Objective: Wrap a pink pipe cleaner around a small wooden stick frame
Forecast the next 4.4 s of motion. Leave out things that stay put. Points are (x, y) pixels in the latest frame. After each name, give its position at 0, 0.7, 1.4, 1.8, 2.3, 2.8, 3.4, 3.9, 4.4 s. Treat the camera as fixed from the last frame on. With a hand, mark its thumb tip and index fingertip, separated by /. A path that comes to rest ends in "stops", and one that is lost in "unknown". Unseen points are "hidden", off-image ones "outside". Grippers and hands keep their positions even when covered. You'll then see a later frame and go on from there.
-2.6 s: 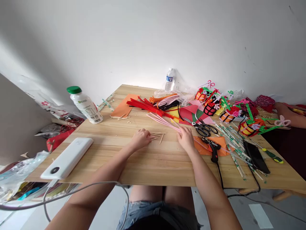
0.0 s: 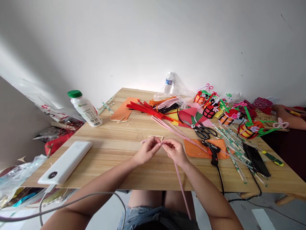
right hand: (162, 144)/(162, 144) (160, 148)/(160, 148) (216, 166)/(215, 159) (197, 157)/(193, 153) (158, 143)/(158, 142) (162, 143)/(160, 144) (160, 145)/(160, 146) stops

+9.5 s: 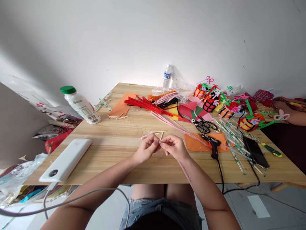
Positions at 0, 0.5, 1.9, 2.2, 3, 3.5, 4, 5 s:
left hand: (160, 140)/(157, 144) (161, 141)/(159, 144) (160, 140)/(161, 140) (161, 141)/(161, 140) (161, 139)/(159, 143) (162, 141)/(159, 145) (160, 144)/(163, 141) (164, 142)/(164, 143)

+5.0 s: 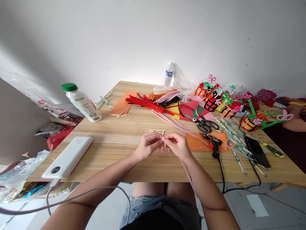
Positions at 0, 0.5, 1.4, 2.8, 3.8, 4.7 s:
small wooden stick: (164, 144) (164, 140) (165, 143) (164, 137) (164, 141) (168, 149)
right hand: (163, 140)/(165, 141) (163, 139)/(164, 140) (164, 139)/(163, 138) (164, 137)/(163, 136) (165, 140)/(159, 139) (164, 144)/(164, 147)

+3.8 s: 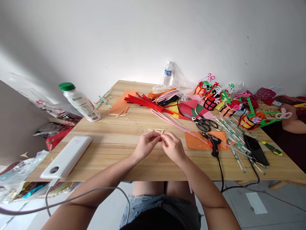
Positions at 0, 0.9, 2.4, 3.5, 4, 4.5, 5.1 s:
pink pipe cleaner: (184, 168) (180, 164) (181, 164) (184, 166) (185, 163) (183, 163) (181, 162)
small wooden stick: (164, 140) (167, 148) (167, 148) (163, 143) (166, 149) (168, 145) (165, 149)
left hand: (162, 137)/(162, 138) (163, 142)/(163, 144) (162, 144)/(165, 146) (163, 139)/(158, 144) (163, 144)/(162, 147) (163, 141)/(165, 142) (162, 143)/(159, 145)
right hand: (165, 139)/(159, 138) (163, 143)/(163, 146) (163, 142)/(166, 150) (162, 142)/(162, 147) (163, 144)/(163, 149) (163, 142)/(164, 145) (162, 144)/(163, 151)

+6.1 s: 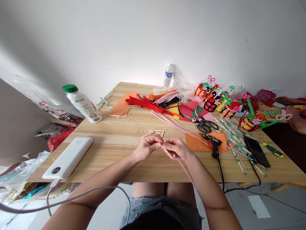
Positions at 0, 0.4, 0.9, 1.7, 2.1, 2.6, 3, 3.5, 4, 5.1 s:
pink pipe cleaner: (181, 163) (185, 165) (177, 164) (181, 162) (182, 161) (181, 163) (174, 165) (179, 162) (177, 162) (177, 161)
small wooden stick: (166, 151) (165, 149) (165, 150) (165, 140) (168, 139) (168, 138) (167, 137) stops
left hand: (163, 144)/(162, 146) (164, 139)/(160, 143) (163, 141)/(161, 145) (163, 138)/(161, 141) (163, 140)/(160, 144) (163, 138)/(158, 143) (161, 142)/(161, 142) (162, 141)/(162, 146) (161, 141)/(164, 140) (162, 140)/(163, 141)
right hand: (163, 144)/(165, 150) (162, 143)/(163, 147) (162, 142)/(163, 148) (163, 141)/(161, 142) (161, 142)/(162, 144) (161, 140)/(161, 144) (162, 138)/(162, 144) (163, 141)/(161, 144) (162, 138)/(160, 140) (163, 138)/(161, 141)

